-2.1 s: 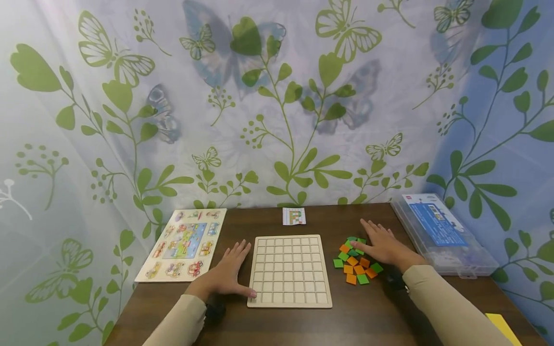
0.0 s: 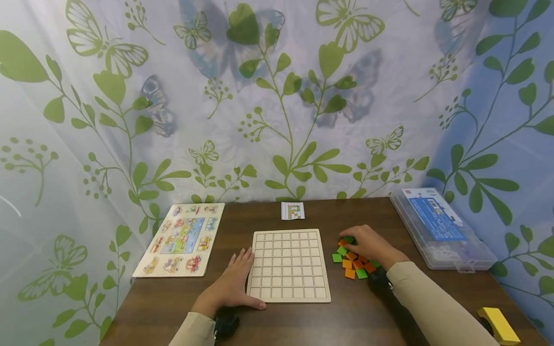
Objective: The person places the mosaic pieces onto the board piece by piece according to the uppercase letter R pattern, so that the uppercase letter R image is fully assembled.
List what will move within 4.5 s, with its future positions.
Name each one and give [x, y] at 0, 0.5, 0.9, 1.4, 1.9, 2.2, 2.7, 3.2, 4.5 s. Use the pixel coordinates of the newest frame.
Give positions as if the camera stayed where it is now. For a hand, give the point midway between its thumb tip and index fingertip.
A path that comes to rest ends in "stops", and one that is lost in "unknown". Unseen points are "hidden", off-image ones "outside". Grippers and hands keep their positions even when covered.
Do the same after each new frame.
orange square mosaic tile: [342, 242] [342, 242] [340, 243] [340, 245] [335, 243] [323, 242] [300, 244] [280, 245] [276, 246]
right hand: [346, 244] [346, 246] [344, 247] [344, 250] [339, 247] [327, 246] [304, 249] [284, 249] [281, 249]

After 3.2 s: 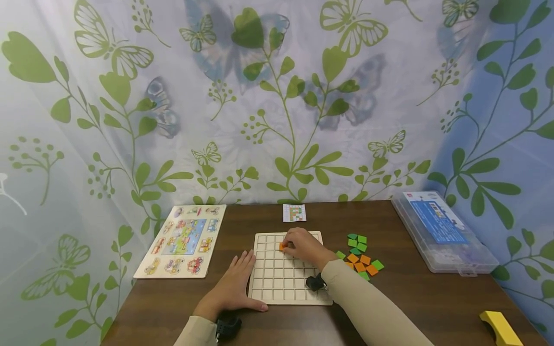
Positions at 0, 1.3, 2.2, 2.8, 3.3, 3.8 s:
right hand: [286, 251] [283, 251] [289, 249] [312, 244] [342, 237] [354, 248]

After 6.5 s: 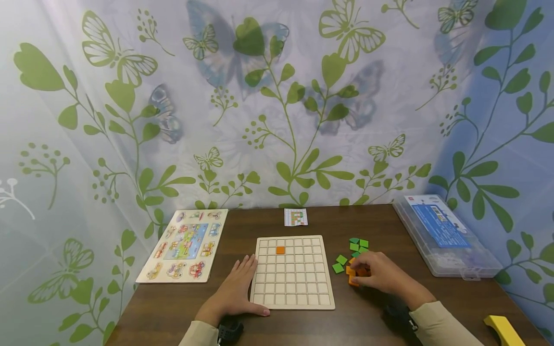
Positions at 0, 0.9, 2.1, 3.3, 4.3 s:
orange square mosaic tile: [353, 281] [353, 279] [313, 263] [350, 281] [349, 281]
right hand: [355, 276] [356, 283] [316, 266] [353, 284] [339, 270]

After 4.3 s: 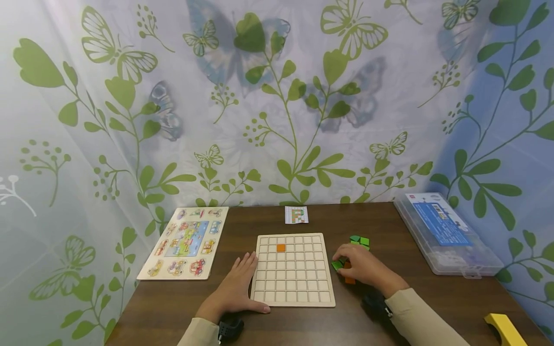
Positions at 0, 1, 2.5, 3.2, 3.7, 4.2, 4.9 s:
green square mosaic tile: [337, 264] [326, 253] [290, 248] stops
right hand: [340, 268] [326, 257] [302, 249] [339, 257] [350, 267] [351, 272] [351, 281]

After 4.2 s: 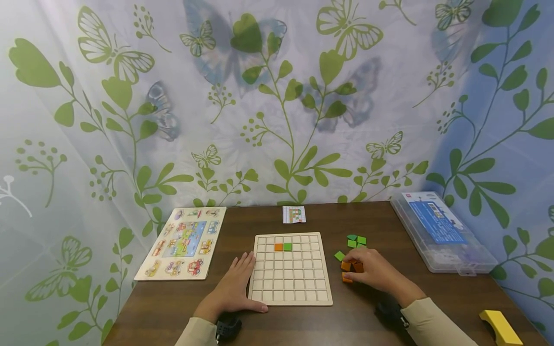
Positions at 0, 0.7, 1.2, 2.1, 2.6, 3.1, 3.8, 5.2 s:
orange square mosaic tile: [347, 278] [346, 276] [342, 275] [301, 251] [296, 247] stops
right hand: [348, 271] [348, 279] [345, 277] [304, 252] [298, 247] [299, 248] [300, 247] [356, 231]

